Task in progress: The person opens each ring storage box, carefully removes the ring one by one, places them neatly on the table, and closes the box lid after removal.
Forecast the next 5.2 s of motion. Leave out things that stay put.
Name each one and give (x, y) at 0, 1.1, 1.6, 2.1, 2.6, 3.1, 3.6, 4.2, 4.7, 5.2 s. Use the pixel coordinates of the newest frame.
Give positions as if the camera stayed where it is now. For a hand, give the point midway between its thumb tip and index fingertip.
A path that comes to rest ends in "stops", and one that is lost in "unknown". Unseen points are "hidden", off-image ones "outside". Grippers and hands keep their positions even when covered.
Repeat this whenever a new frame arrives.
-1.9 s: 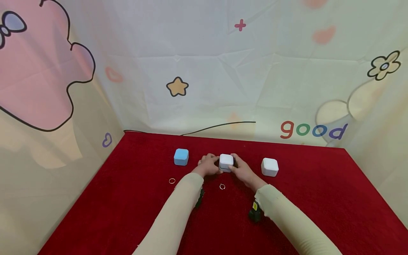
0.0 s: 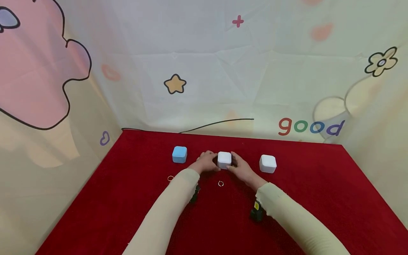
left hand: (220, 159) (216, 158) (215, 158) (220, 164) (230, 166) (243, 166) (253, 165) (260, 162) stops
right hand: (230, 157) (238, 162) (245, 162) (252, 167) (257, 166) (267, 163) (273, 159) (278, 157) (275, 157) (274, 159)

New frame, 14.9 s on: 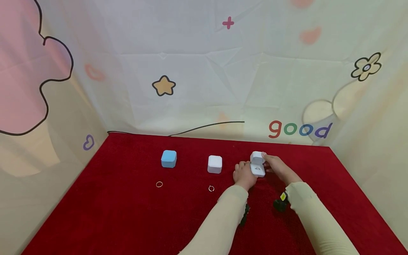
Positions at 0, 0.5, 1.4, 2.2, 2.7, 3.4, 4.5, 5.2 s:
right hand: (259, 154) (258, 154) (265, 153) (263, 159) (261, 164) stops

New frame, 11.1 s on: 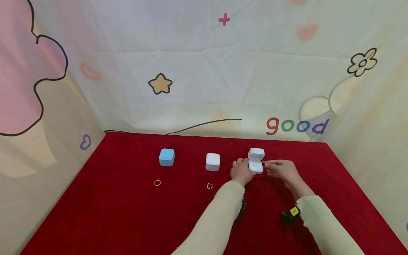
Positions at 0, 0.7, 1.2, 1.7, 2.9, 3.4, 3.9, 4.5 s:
silver ring: (263, 164) (263, 169) (264, 172) (264, 176) (262, 183) (261, 185) stops
right hand: (263, 162) (264, 167) (264, 170) (264, 173) (261, 180) stops

